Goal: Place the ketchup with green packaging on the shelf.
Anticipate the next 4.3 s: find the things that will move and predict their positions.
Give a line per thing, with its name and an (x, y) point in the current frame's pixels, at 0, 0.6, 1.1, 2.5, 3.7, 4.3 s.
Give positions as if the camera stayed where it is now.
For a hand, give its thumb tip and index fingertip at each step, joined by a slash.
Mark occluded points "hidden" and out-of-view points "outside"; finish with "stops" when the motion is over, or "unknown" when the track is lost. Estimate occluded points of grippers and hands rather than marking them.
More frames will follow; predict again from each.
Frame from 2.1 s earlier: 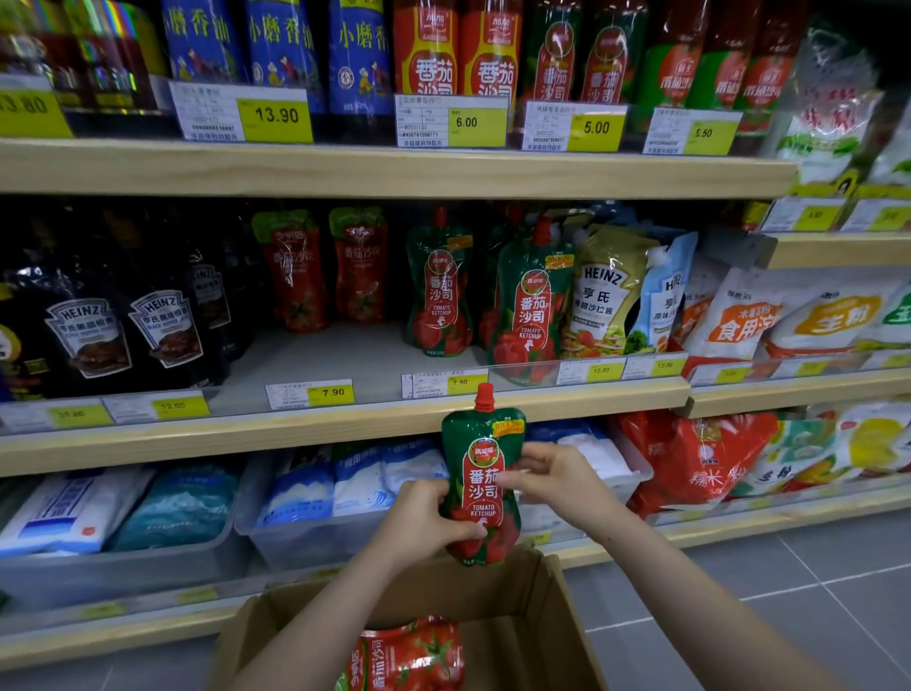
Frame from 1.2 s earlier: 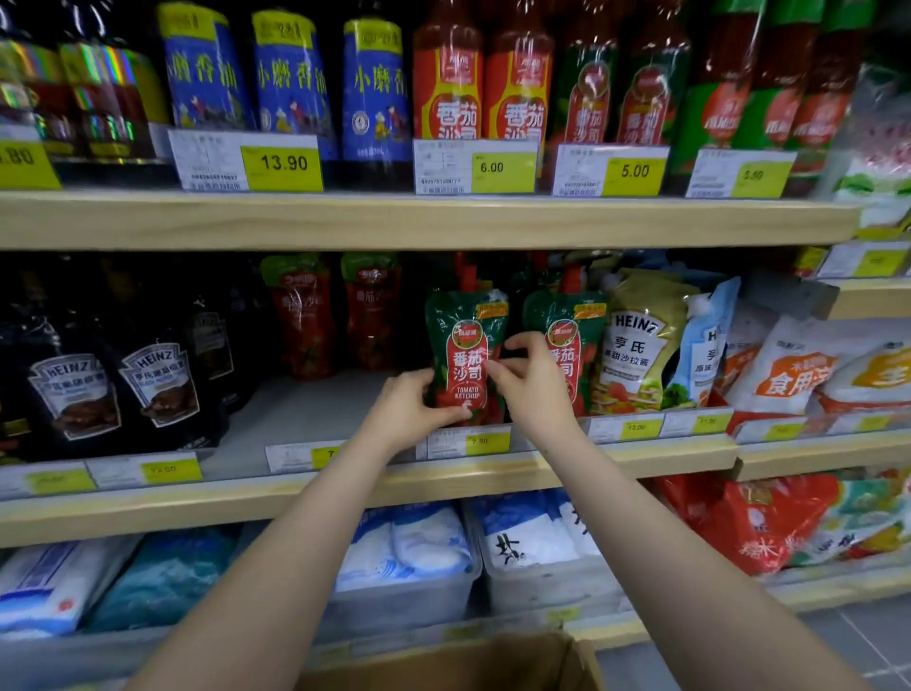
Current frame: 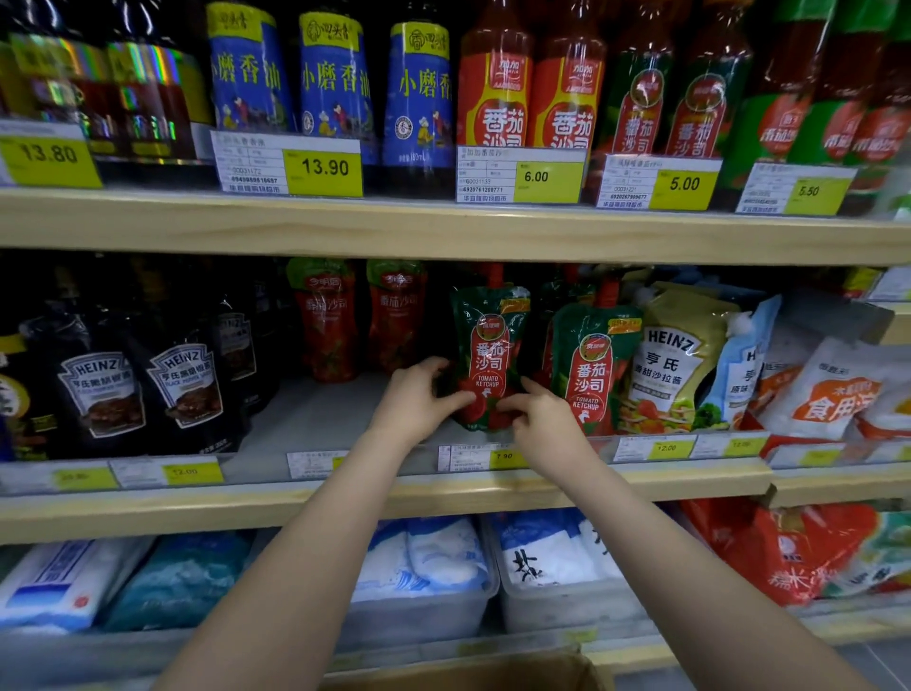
green ketchup pouch with red cap: (488, 353) (484, 317) stops
left hand: (472, 394)/(448, 361) outside outside outside outside outside
right hand: (520, 413)/(497, 399) outside outside outside outside (487, 677)/(498, 680)

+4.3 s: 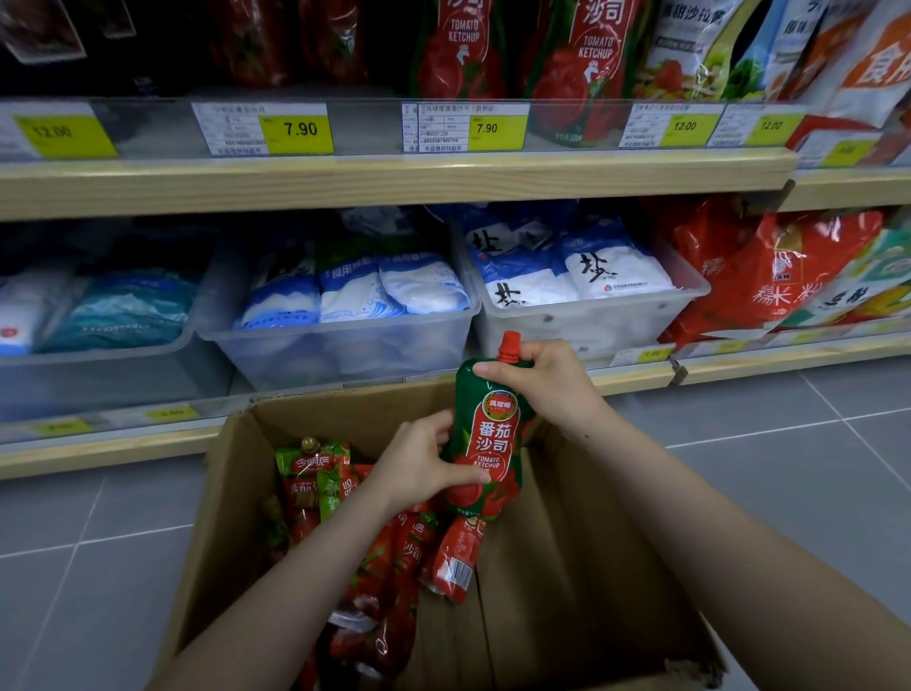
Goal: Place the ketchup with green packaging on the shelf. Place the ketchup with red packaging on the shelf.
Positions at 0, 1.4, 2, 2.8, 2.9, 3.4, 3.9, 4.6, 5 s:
green ketchup pouch with red cap: (488, 435) (522, 76) (474, 48) (482, 49) stops
red ketchup pouch with lime top: (458, 553) (458, 553) (458, 553) (458, 553) (458, 553) (465, 524) (479, 511) (468, 487) (465, 488)
left hand: (496, 477)/(482, 418) (531, 88)/(519, 3) (498, 73)/(475, 28) (445, 363)/(443, 314) (441, 432)/(445, 390) (420, 506)/(427, 473) (431, 506)/(431, 470) (487, 526)/(481, 488) (479, 524)/(475, 487)
right hand: (470, 367)/(481, 372) outside outside (519, 312)/(513, 302) (508, 378)/(506, 368) (476, 465)/(487, 467) (491, 467)/(495, 453) (463, 423)/(479, 429) (474, 411)/(487, 439)

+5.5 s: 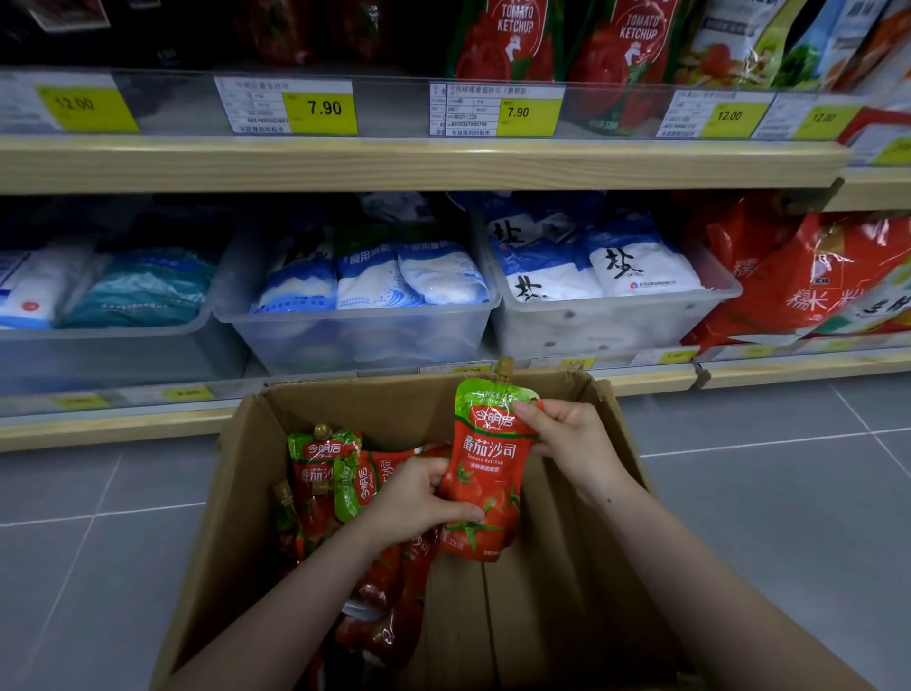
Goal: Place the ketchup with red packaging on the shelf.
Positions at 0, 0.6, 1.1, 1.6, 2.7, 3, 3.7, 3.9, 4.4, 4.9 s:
red ketchup pouch with lime top: (485, 470) (471, 428) outside outside outside outside outside stops
red ketchup pouch with lime top: (382, 477) (382, 477) (382, 477) (382, 477) (382, 477) (382, 477) (382, 477) (382, 477) (388, 479) (419, 447)
left hand: (484, 516)/(484, 482) (475, 478)/(471, 439) (440, 79)/outside (384, 8)/outside outside/(355, 8) outside/(352, 10) (320, 414)/(328, 377) (320, 441)/(327, 388) (330, 439)/(333, 388) (333, 433)/(327, 382)
right hand: (512, 403)/(503, 416) (497, 391)/(485, 387) outside outside (399, 32)/(371, 8) (394, 22)/outside (413, 409)/(389, 381) (398, 445)/(382, 419) (410, 512)/(395, 437) (427, 481)/(425, 415)

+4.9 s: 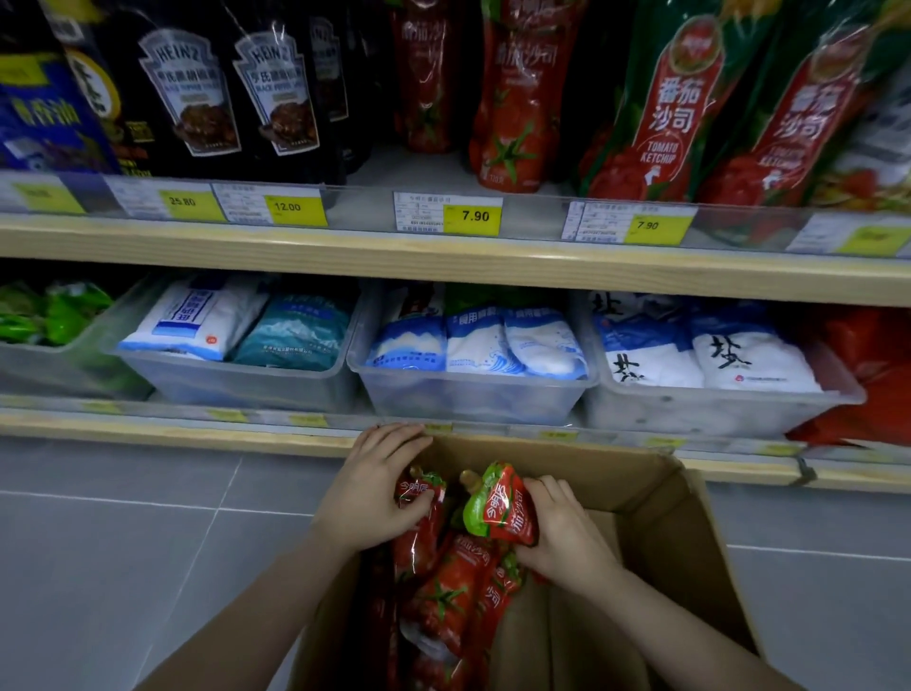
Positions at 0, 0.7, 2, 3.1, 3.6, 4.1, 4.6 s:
red ketchup pouch with lime top: (505, 507) (557, 204) (547, 270) (530, 69) (529, 86) (529, 86) (518, 84)
left hand: (435, 486)/(432, 435) (551, 327)/(537, 275) (508, 354)/(522, 321) (503, 152)/(503, 109) (496, 176)/(478, 136) (479, 152)/(503, 156) (472, 149)/(494, 154)
right hand: (509, 540)/(512, 474) (512, 215)/(576, 173) (627, 163)/(607, 185) (534, 93)/(530, 76) (533, 146)/(564, 103) (568, 157)/(544, 154) (549, 159)/(534, 147)

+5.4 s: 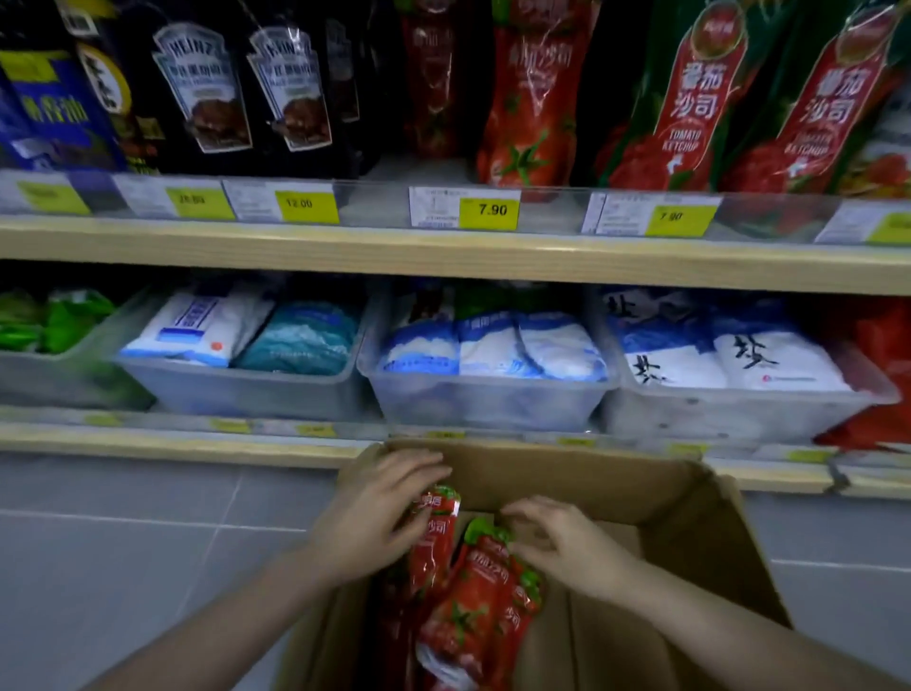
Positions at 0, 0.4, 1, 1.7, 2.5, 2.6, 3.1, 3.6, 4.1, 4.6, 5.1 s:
red ketchup pouch with lime top: (468, 598) (477, 582) (484, 580) (562, 498) (568, 482) (552, 478) (558, 457) (609, 116) (554, 64) (547, 74) (545, 75)
left hand: (432, 509)/(451, 469) (469, 596)/(484, 533) (474, 588)/(479, 513) (523, 527)/(525, 456) (550, 512)/(542, 447) (542, 512)/(536, 451) (549, 498)/(542, 443) (566, 251)/(559, 188) (553, 159)/(535, 124) (551, 152)/(526, 131) (491, 205)/(480, 123)
right hand: (503, 541)/(494, 507) (521, 561)/(519, 539) (520, 531)/(531, 535) (567, 434)/(585, 438) (550, 401)/(558, 405) (566, 401)/(555, 392) (566, 429)/(561, 405) (602, 158)/(610, 93) (561, 72)/(558, 56) (559, 56)/(566, 77) (571, 146)/(611, 89)

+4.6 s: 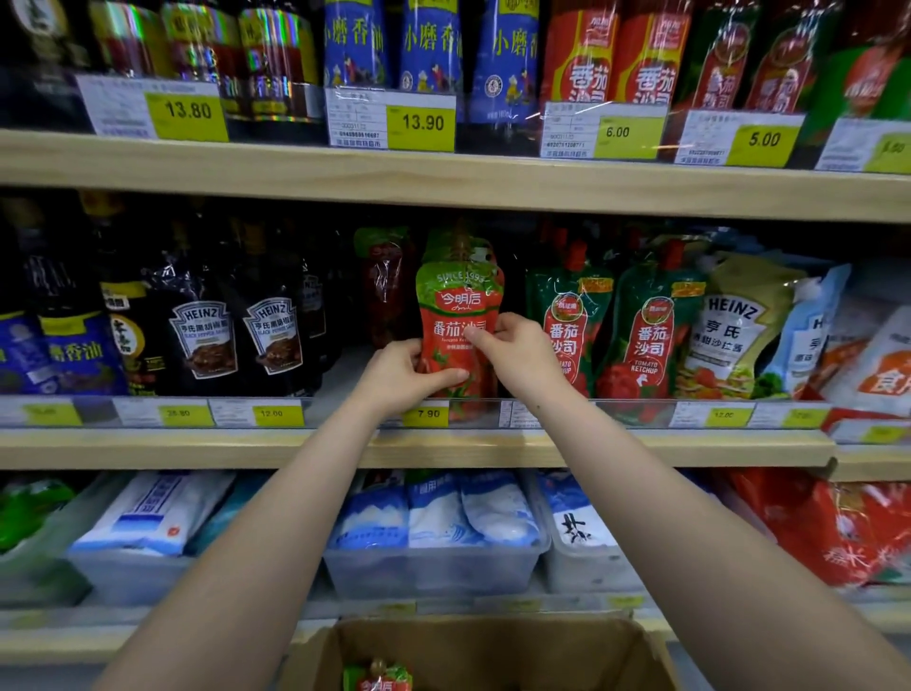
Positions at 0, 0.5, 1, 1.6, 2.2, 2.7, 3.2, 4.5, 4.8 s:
red ketchup pouch with lime top: (379, 680) (379, 680) (379, 680) (379, 680) outside outside (353, 659) (307, 301) (353, 322)
left hand: (468, 375)/(452, 354) (423, 423)/(414, 365) (445, 408)/(433, 334) (348, 682)/(340, 603) outside/(359, 641) outside/(355, 632) (398, 647)/(397, 595) (358, 343)/(347, 310) (376, 363)/(369, 338)
right hand: (466, 322)/(475, 326) (478, 382)/(504, 339) (491, 387)/(497, 346) (440, 643)/(433, 605) outside (437, 670)/(455, 683) (402, 563)/(409, 544) (343, 310)/(339, 279) (369, 325)/(378, 310)

